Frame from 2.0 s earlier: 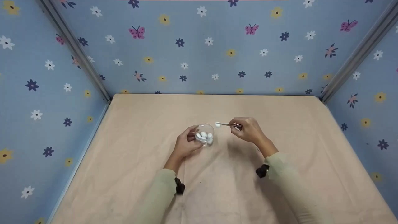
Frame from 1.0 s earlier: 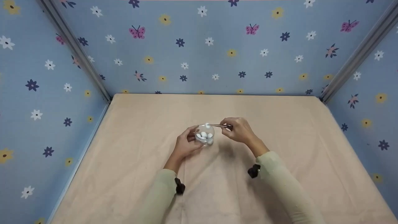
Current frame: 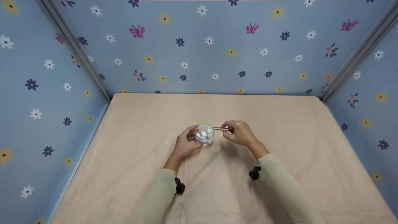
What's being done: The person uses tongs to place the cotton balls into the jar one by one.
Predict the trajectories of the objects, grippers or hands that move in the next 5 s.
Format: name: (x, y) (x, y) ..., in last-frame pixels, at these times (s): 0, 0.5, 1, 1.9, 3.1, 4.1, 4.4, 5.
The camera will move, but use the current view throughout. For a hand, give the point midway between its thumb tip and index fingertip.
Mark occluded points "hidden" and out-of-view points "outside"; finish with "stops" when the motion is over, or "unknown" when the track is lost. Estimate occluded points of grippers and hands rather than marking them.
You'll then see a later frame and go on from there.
metal tongs: (221, 129) (225, 130) (237, 130) (256, 136) (272, 142) (273, 147) (273, 147) (273, 143)
right hand: (219, 128) (224, 128) (235, 129) (254, 135) (270, 140) (270, 146) (270, 146) (270, 142)

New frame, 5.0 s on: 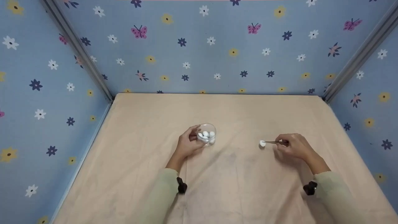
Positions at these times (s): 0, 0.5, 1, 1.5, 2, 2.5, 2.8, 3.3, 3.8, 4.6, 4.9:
metal tongs: (275, 142) (276, 137) (274, 134) (270, 132) (264, 130) (260, 128) (257, 127) (251, 126) (245, 125) (233, 124) (228, 124)
white cotton ball: (262, 144) (264, 137) (262, 134) (258, 132) (252, 130) (248, 128) (245, 128) (240, 126) (233, 125) (221, 125) (217, 125)
right hand: (272, 141) (274, 136) (272, 132) (267, 131) (262, 129) (257, 126) (254, 126) (249, 124) (242, 124) (230, 123) (226, 123)

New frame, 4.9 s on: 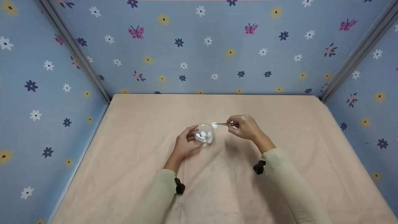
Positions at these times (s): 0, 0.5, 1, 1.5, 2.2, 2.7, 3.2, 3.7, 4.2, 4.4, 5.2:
metal tongs: (226, 124) (220, 125) (218, 126) (217, 126) (225, 126) (233, 127) (237, 126) (236, 125) (240, 124) stops
white cotton ball: (215, 125) (208, 126) (207, 127) (203, 131) stops
right hand: (224, 123) (218, 124) (217, 125) (217, 125) (223, 125) (231, 126) (234, 125) (233, 124) (235, 122) stops

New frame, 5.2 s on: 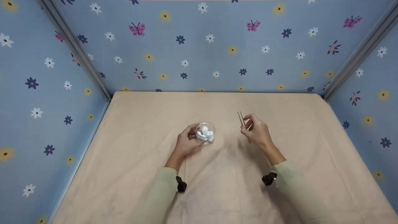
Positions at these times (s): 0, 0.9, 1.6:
metal tongs: (243, 123) (242, 133) (241, 136)
right hand: (239, 121) (238, 131) (237, 134)

